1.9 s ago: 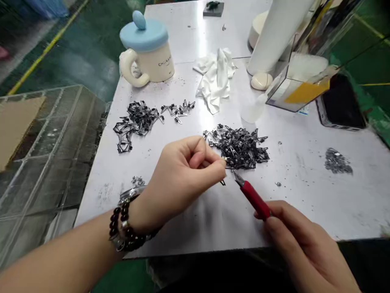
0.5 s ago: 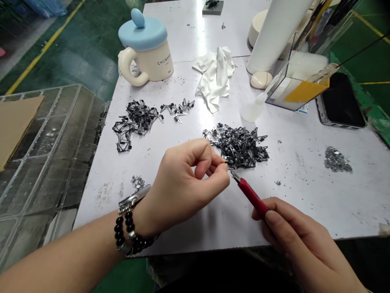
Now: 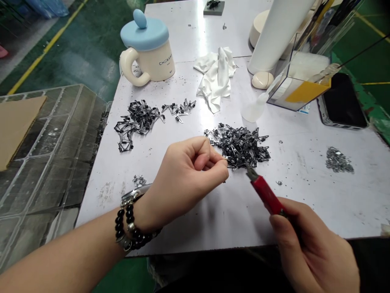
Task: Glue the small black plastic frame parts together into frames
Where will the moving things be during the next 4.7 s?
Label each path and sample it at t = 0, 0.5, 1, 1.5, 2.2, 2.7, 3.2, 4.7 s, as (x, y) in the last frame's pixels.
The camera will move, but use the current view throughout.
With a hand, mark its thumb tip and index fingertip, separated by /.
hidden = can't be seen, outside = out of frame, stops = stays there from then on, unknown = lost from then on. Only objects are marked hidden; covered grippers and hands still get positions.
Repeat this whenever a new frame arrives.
red utility knife: (269, 198) (257, 200) (258, 200) (256, 201) (255, 200) (262, 201) (266, 201) (263, 203)
small black plastic frame piece: (225, 174) (227, 165) (230, 164) (230, 169) (233, 172) (236, 181) (236, 186) (236, 174)
left hand: (220, 166)/(197, 173) (222, 167)/(198, 174) (223, 167)/(201, 181) (226, 175)/(207, 192) (224, 174)/(207, 189) (229, 178)/(206, 187) (232, 180)/(204, 182) (229, 177)/(207, 195)
right hand: (272, 217)/(265, 206) (266, 214)/(254, 210) (266, 213)/(257, 217) (263, 215)/(265, 234) (263, 216)/(268, 235) (271, 219)/(270, 219) (272, 218)/(269, 208) (273, 224)/(270, 233)

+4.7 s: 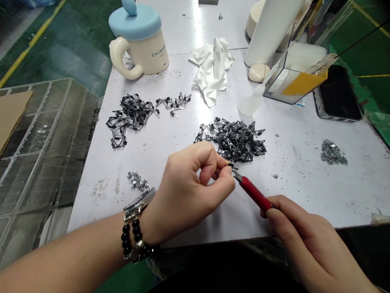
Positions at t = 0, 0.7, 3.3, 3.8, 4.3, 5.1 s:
red utility knife: (258, 196) (254, 193) (239, 184) (239, 183) (237, 185) (239, 190)
small black plastic frame piece: (231, 167) (229, 165) (200, 186) stops
left hand: (224, 171)/(201, 188) (224, 170)/(201, 178) (203, 178)/(193, 174) (204, 179)/(193, 172) (203, 178)/(190, 168) (202, 177)/(188, 166)
right hand: (268, 216)/(265, 225) (260, 209)/(260, 204) (272, 197)/(241, 182) (276, 204)/(242, 182) (278, 212)/(240, 186) (251, 200)/(234, 179)

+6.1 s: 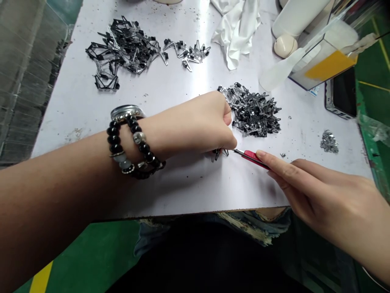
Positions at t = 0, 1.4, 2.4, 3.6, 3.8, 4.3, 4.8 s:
red utility knife: (258, 160) (258, 167) (258, 161) (254, 167) (256, 168) (291, 163) (272, 159)
small black plastic frame piece: (219, 153) (221, 152) (221, 151) (220, 150) (221, 151) (227, 146) (241, 144)
left hand: (226, 147)/(216, 129) (226, 147)/(218, 120) (227, 146)/(220, 121) (225, 145)/(221, 121) (225, 145)/(218, 120) (228, 141)/(219, 123) (238, 140)/(228, 129)
right hand: (281, 182)/(261, 154) (266, 169)/(246, 156) (280, 182)/(261, 155) (264, 176)/(248, 160) (267, 171)/(245, 160) (291, 180)/(283, 150) (290, 183)/(280, 153)

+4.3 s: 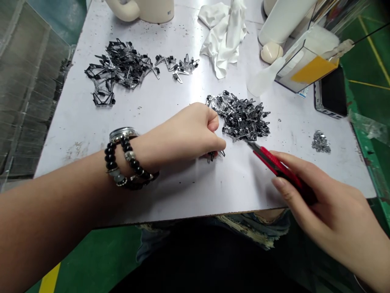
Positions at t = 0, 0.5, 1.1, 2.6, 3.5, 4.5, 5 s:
red utility knife: (277, 167) (260, 164) (258, 164) (252, 164) (255, 166) stops
small black plastic frame piece: (216, 154) (229, 152) (230, 153) (226, 153) (228, 149) stops
left hand: (218, 148)/(206, 134) (227, 147)/(215, 140) (229, 148)/(216, 139) (230, 146)/(212, 133) (226, 144)/(211, 136) stops
right hand: (277, 183)/(270, 155) (278, 186)/(266, 158) (278, 188)/(265, 159) (279, 189)/(261, 161) (266, 189)/(261, 162) stops

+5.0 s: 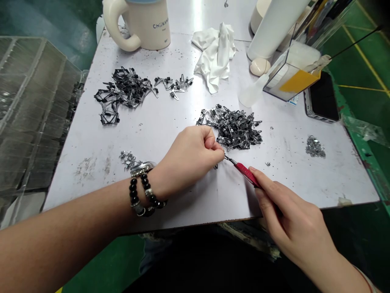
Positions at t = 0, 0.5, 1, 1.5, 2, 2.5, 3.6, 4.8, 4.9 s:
red utility knife: (248, 174) (248, 175) (243, 174) (244, 172) (256, 175) (251, 175) (245, 175) (257, 175) (256, 173)
right hand: (260, 196)/(252, 170) (261, 197)/(252, 171) (263, 198)/(249, 172) (271, 195)/(253, 172) (267, 194)/(262, 168) (263, 195)/(255, 171) (276, 207)/(254, 173) (272, 195)/(263, 169) (271, 195)/(260, 170)

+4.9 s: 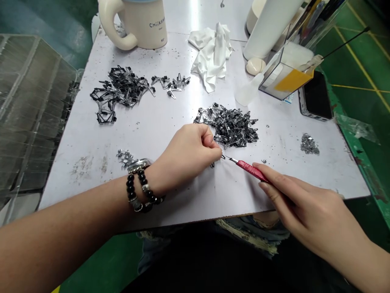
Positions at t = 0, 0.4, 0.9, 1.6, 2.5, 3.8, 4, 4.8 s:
red utility knife: (252, 170) (250, 170) (249, 169) (245, 167) (247, 164) (248, 169) (246, 164) (246, 161)
left hand: (217, 153)/(204, 150) (217, 153)/(205, 150) (217, 154)/(204, 150) (218, 152)/(201, 145) (219, 150)/(201, 144) (219, 157)/(204, 149) (219, 153)/(201, 145) (218, 148)/(200, 141)
right hand: (267, 191)/(256, 167) (264, 189)/(253, 165) (268, 192)/(253, 165) (270, 186)/(253, 161) (271, 175)/(260, 155) (269, 183)/(254, 163) (276, 176)/(255, 157) (271, 171)/(254, 153)

